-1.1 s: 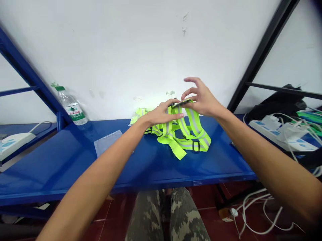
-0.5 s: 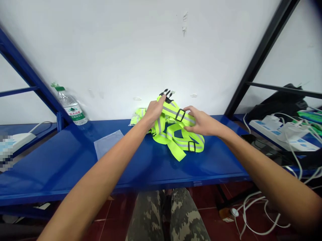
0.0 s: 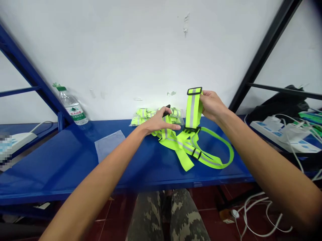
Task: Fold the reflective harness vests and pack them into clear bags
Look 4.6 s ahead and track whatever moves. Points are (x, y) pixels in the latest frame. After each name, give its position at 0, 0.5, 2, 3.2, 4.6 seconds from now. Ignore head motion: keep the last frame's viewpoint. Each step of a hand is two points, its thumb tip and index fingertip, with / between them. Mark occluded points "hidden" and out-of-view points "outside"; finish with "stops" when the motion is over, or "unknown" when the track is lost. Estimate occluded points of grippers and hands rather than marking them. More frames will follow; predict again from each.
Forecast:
neon yellow reflective harness vest: (187, 137) (186, 131) (171, 113) (182, 126) hidden
left hand: (181, 127)/(174, 115) (179, 111)/(178, 116) (163, 72)/(160, 81) (164, 115)/(163, 116) unknown
right hand: (188, 91)/(191, 98) (190, 103)/(196, 101) (190, 115)/(189, 92) (197, 91)/(198, 92) unknown

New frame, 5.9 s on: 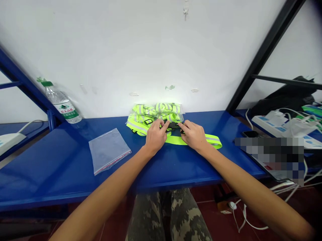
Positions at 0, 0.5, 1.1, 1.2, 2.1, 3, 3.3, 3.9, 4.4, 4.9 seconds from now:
neon yellow reflective harness vest: (173, 133) (174, 134) (175, 134) (175, 134) (183, 136) (177, 122) (176, 117) (171, 120) (164, 122) (179, 127)
left hand: (163, 130)/(169, 122) (165, 134)/(170, 127) (171, 134)/(172, 127) (175, 134)/(172, 124) (175, 133)/(170, 131) (143, 103)/(138, 100) (139, 98)/(129, 91) (156, 75)/(148, 66) (149, 69)/(140, 67) (148, 127)/(156, 118)
right hand: (183, 130)/(178, 124) (185, 130)/(177, 127) (182, 133)/(176, 130) (183, 133)/(177, 129) (187, 125)/(187, 120) (215, 113)/(235, 116) (225, 97)/(224, 103) (195, 143)/(195, 147) (182, 135)/(180, 134) (199, 110)/(206, 107)

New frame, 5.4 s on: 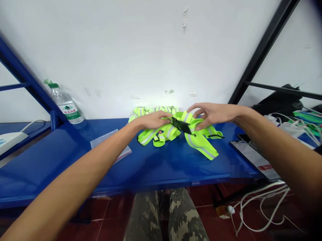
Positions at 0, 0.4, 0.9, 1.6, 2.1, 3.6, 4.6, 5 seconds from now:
neon yellow reflective harness vest: (180, 129) (179, 129) (175, 107) (171, 133) (176, 136) (177, 134) (174, 137) (179, 137)
left hand: (172, 122)/(174, 126) (163, 120)/(165, 123) (167, 95)/(157, 100) (163, 148)/(166, 138) (162, 147)/(165, 143) (186, 141)/(178, 122) (189, 142)/(188, 135) (177, 142)/(182, 137)
right hand: (196, 129)/(190, 118) (192, 128)/(185, 117) (201, 97)/(198, 98) (196, 146)/(185, 134) (190, 127)/(190, 127) unknown

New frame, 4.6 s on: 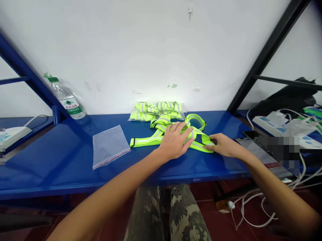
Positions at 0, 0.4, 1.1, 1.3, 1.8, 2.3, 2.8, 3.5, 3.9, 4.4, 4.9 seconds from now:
neon yellow reflective harness vest: (176, 133) (181, 133) (181, 132) (180, 127) (188, 125) (190, 127) (175, 132) (173, 133) (169, 134) (167, 128) (172, 112)
left hand: (192, 138)/(191, 130) (179, 138)/(184, 133) (174, 129)/(181, 123) (162, 114)/(170, 106) (160, 108)/(170, 97) (168, 118)/(165, 120) (168, 113)/(165, 116) (162, 128)/(163, 119) (158, 127)/(160, 118) (157, 123)/(159, 113) (165, 108)/(164, 91)
right hand: (205, 147)/(211, 148) (209, 136)/(213, 133) (191, 139)/(190, 131) (192, 130)/(198, 128) (209, 98)/(213, 104) (216, 92)/(212, 94) (192, 150)/(185, 145) (185, 154)/(182, 147) (187, 154)/(180, 149) (198, 133)/(192, 132) (186, 100)/(186, 97)

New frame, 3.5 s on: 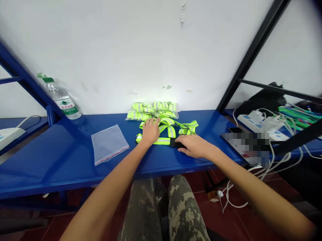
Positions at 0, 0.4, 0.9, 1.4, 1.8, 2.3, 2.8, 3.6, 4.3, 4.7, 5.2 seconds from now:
neon yellow reflective harness vest: (169, 132) (165, 132) (163, 127) (168, 113) (173, 129) (168, 125) (165, 113) (169, 112) (175, 105) (176, 103) (179, 106)
left hand: (158, 127)/(160, 119) (155, 126)/(156, 118) (154, 122)/(156, 114) (161, 110)/(160, 94) (172, 126)/(172, 113) (159, 112)/(161, 108) (162, 75)/(165, 69) (173, 90)/(171, 76) (173, 91)/(174, 82) (163, 68)/(158, 64) (170, 72)/(162, 82)
right hand: (179, 150)/(176, 144) (181, 150)/(175, 145) (190, 131)/(185, 130) (179, 102)/(180, 100) (186, 95)/(184, 88) (177, 122)/(177, 122) (183, 108)/(181, 107) (176, 84)/(175, 84) (190, 75)/(189, 72) (198, 78)/(194, 75) (194, 55)/(191, 60)

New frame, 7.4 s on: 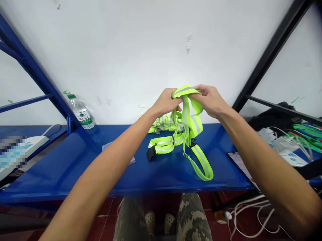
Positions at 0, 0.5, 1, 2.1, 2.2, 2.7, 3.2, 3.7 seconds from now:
neon yellow reflective harness vest: (185, 127) (164, 138) (174, 128) (185, 123) (179, 126) (178, 121) (185, 120) (175, 130)
left hand: (187, 102)/(187, 100) (165, 73)/(174, 81) (159, 81)/(162, 89) (171, 96)/(170, 95) (168, 93)/(168, 92) (157, 81)/(163, 86) (159, 94)/(153, 95) (168, 77)/(169, 80)
right hand: (185, 95)/(185, 98) (177, 128)/(175, 123) (183, 111)/(182, 104) unknown

